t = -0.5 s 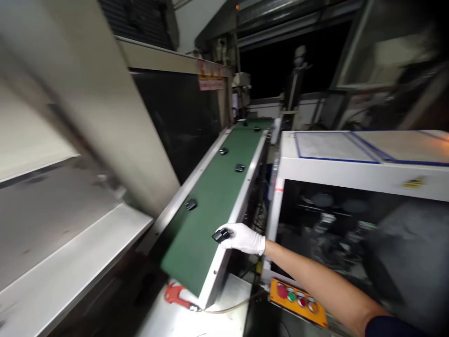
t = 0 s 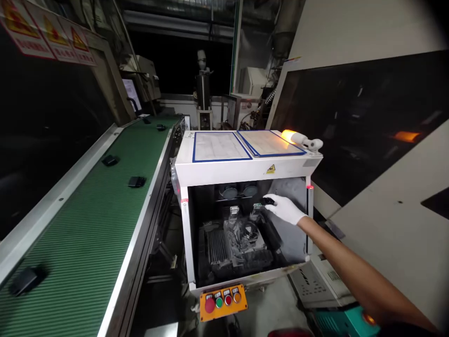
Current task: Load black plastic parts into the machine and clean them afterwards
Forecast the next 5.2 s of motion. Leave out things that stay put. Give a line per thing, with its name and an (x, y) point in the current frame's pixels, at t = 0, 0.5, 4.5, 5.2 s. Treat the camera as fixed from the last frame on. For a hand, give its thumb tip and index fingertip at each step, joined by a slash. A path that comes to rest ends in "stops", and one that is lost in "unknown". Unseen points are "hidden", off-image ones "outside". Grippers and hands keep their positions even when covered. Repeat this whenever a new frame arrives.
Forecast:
black plastic part: (268, 201) (237, 210) hidden hidden
black plastic part: (27, 280) (27, 280) (148, 242) hidden
right hand: (267, 206)/(262, 199) (243, 210)/(233, 208) (256, 213)/(250, 201) (257, 209)/(250, 198)

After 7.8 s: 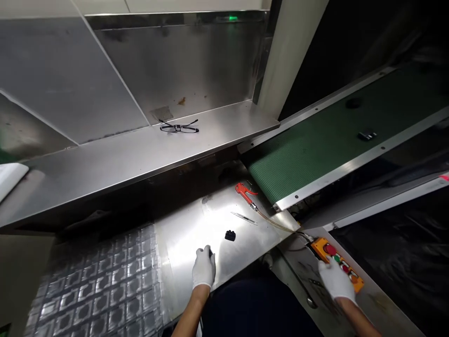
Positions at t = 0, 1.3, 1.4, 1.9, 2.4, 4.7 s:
black plastic part: (210, 253) (231, 261) (229, 260) (212, 282) (194, 312) (189, 311)
thin metal trimming tool: (244, 218) (245, 215) (245, 215) (229, 211) (205, 205) (208, 285)
left hand: (213, 253)/(212, 248) (225, 244)/(239, 247) (225, 243)/(237, 246) (212, 262)/(218, 263) (188, 287)/(199, 291) outside/(194, 277)
right hand: (322, 260)/(321, 255) (244, 223)/(240, 222) (242, 224)/(237, 221) unknown

